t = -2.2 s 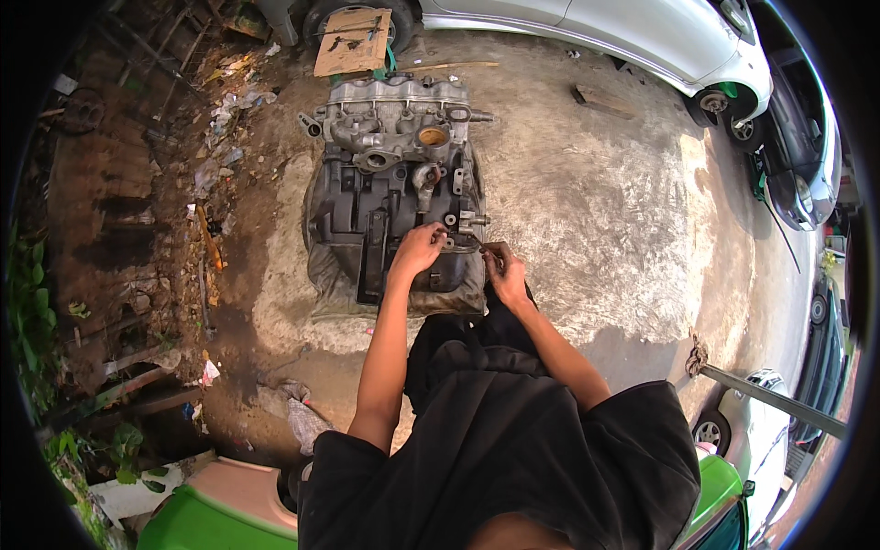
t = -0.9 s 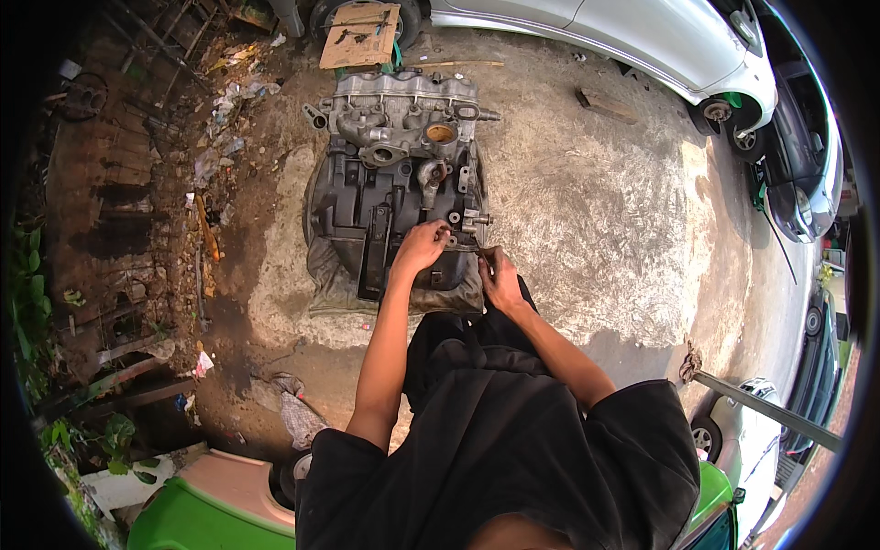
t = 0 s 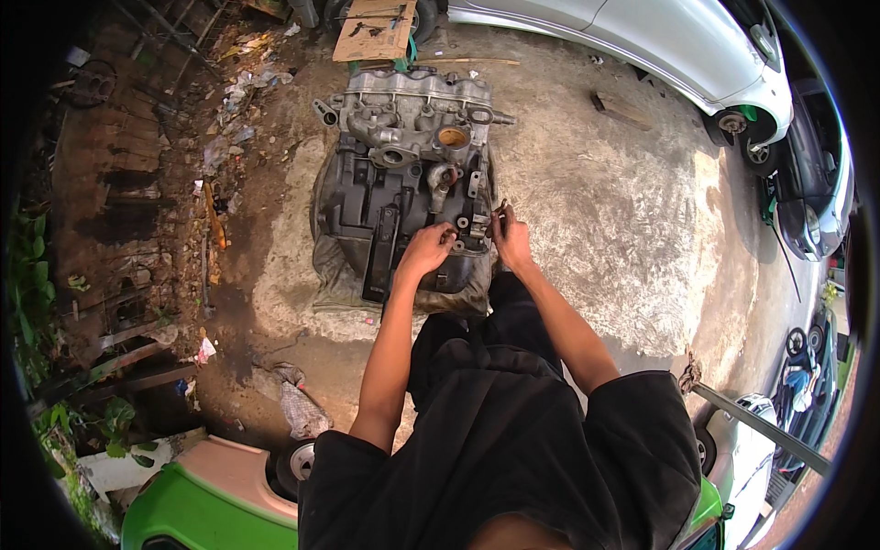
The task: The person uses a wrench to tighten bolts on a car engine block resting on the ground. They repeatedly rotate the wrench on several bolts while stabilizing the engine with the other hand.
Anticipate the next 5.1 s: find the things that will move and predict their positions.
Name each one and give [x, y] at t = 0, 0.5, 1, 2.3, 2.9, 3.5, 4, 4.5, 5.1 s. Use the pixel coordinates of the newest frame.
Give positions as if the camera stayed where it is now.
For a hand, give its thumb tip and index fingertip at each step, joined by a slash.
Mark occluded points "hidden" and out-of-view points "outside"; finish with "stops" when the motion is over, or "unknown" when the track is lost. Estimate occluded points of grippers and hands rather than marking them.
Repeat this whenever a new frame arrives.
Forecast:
metal wrench: [495, 214] [493, 212] [505, 235] [486, 254] [487, 254] [485, 253] [495, 216] [492, 212] [495, 247]
right hand: [493, 216]/[498, 214] [488, 208]/[496, 206] [514, 236]/[514, 237] [489, 268]/[488, 254] [488, 272]/[489, 258] [484, 270]/[487, 256] [494, 212]/[495, 216] [491, 210]/[497, 207] [503, 252]/[500, 244]

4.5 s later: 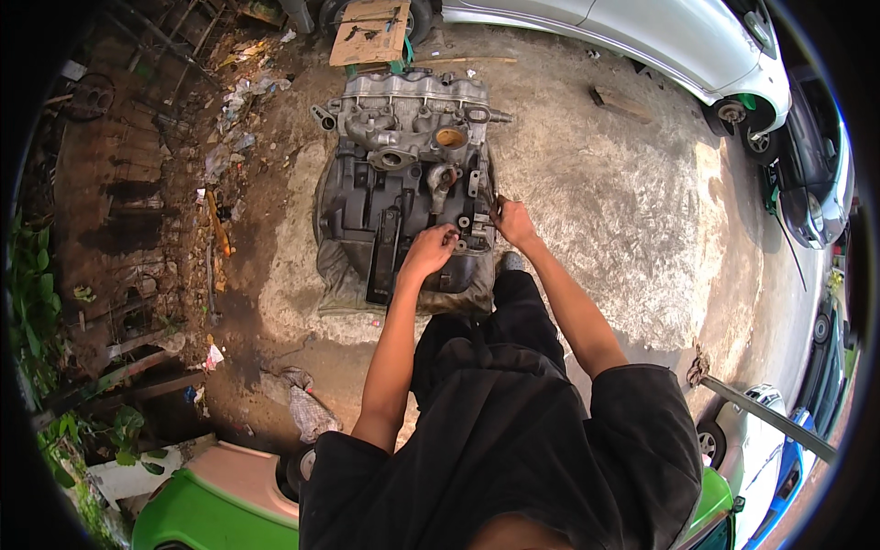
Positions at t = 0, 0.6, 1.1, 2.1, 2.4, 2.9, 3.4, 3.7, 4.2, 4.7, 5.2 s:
metal wrench: [494, 210] [498, 245] [494, 253] [487, 254] [488, 250] [491, 208] [495, 212] [505, 233] [497, 251] [492, 255] [488, 250]
right hand: [492, 209]/[498, 205] [505, 250]/[503, 242] [499, 262]/[497, 250] [485, 271]/[487, 253] [490, 260]/[492, 250] [491, 201]/[492, 211] [496, 211]/[502, 211] [507, 234]/[511, 235] [503, 261]/[507, 258] [494, 266]/[499, 263] [488, 265]/[491, 254]

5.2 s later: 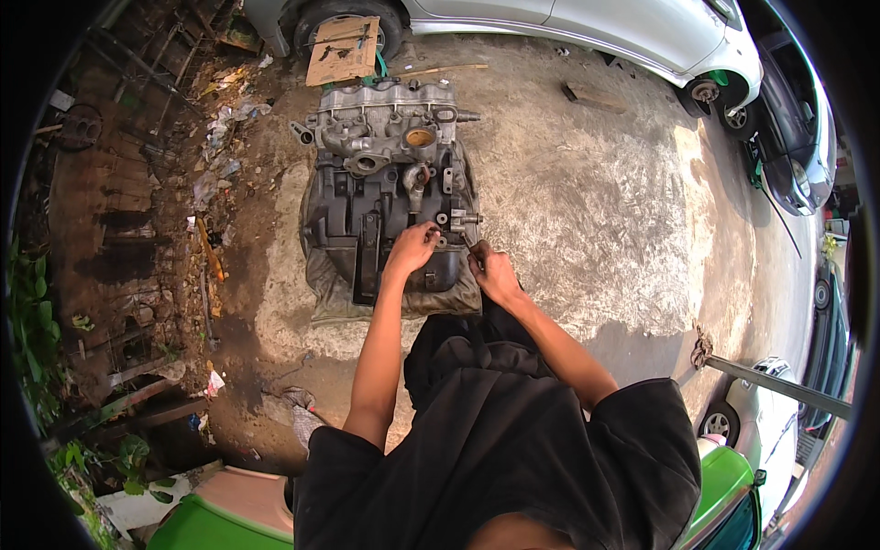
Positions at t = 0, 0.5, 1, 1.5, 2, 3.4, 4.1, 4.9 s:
metal wrench: [470, 246] [472, 241] [475, 230] [471, 207] [485, 220] [470, 247] [477, 225] [491, 218]
right hand: [471, 261]/[473, 249] [470, 249]/[470, 239] [473, 228]/[478, 228] [467, 196]/[474, 205] [487, 198]/[492, 209] [473, 264]/[473, 251] [478, 225]/[481, 217] [498, 204]/[502, 212]

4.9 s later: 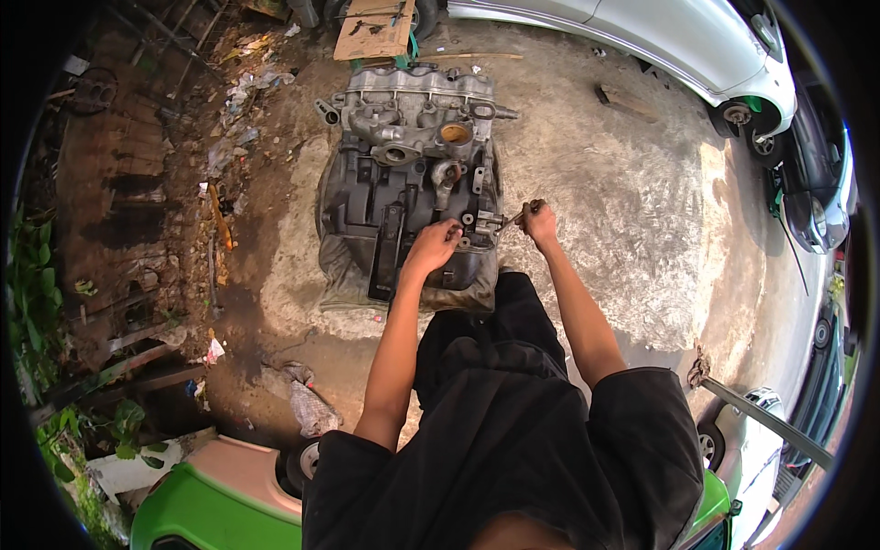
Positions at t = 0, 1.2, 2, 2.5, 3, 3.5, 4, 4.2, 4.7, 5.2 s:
metal wrench: [514, 219] [491, 254] [503, 238] [497, 251] [492, 251] [504, 235] [494, 252] [493, 251] [492, 250] [495, 243]
right hand: [524, 205]/[526, 214] [490, 267]/[492, 259] [503, 245]/[504, 241] [502, 262]/[501, 250] [490, 270]/[491, 252] [507, 238]/[510, 240] [495, 271]/[497, 254] [494, 274]/[495, 253] [494, 273]/[494, 252] [496, 250]/[500, 245]

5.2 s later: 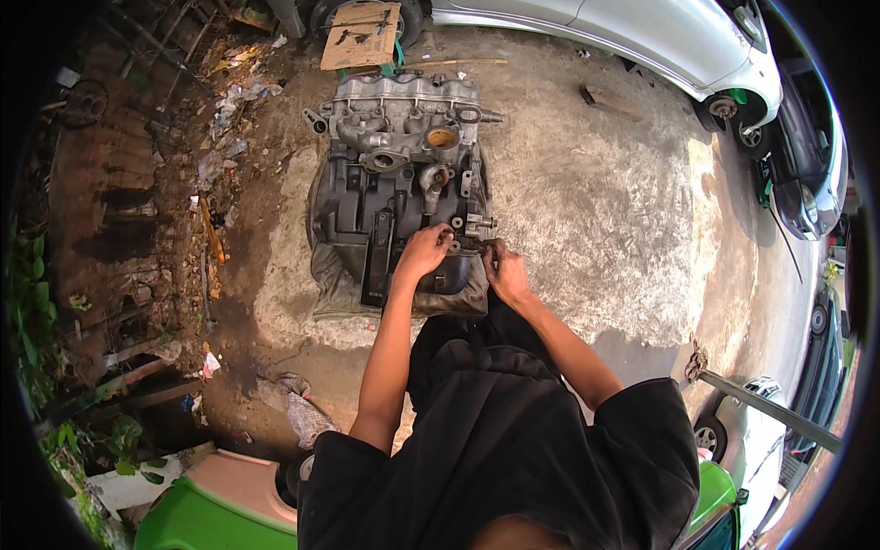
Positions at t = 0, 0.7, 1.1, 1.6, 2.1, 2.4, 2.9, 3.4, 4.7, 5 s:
right hand: [486, 253]/[490, 248] [499, 249]/[497, 244] [487, 271]/[485, 254] [484, 276]/[483, 258] [481, 263]/[482, 252] [478, 243]/[483, 234] [495, 247]/[494, 239] [485, 272]/[485, 253] [481, 274]/[480, 253] [482, 239]/[484, 236]

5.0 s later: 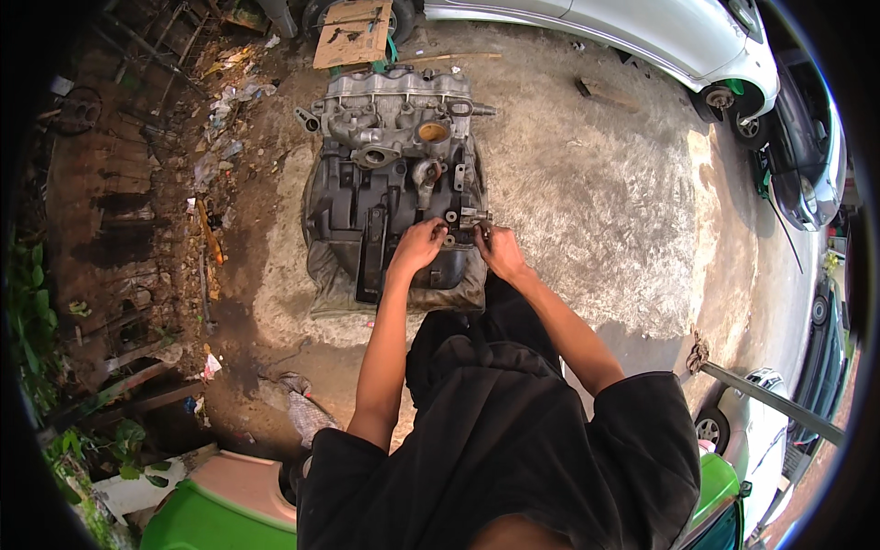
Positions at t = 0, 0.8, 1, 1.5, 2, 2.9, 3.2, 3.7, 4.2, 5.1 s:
metal wrench: [478, 228] [485, 246] [483, 247] [478, 248] [476, 242] [482, 247] [477, 251] [478, 250] [477, 250] [491, 228]
right hand: [477, 233]/[480, 230] [486, 254]/[483, 240] [484, 259]/[482, 242] [479, 265]/[478, 245] [473, 251]/[475, 237] [485, 256]/[478, 250] [478, 265]/[473, 259] [479, 267]/[475, 262] [475, 272]/[473, 263] [492, 230]/[495, 225]

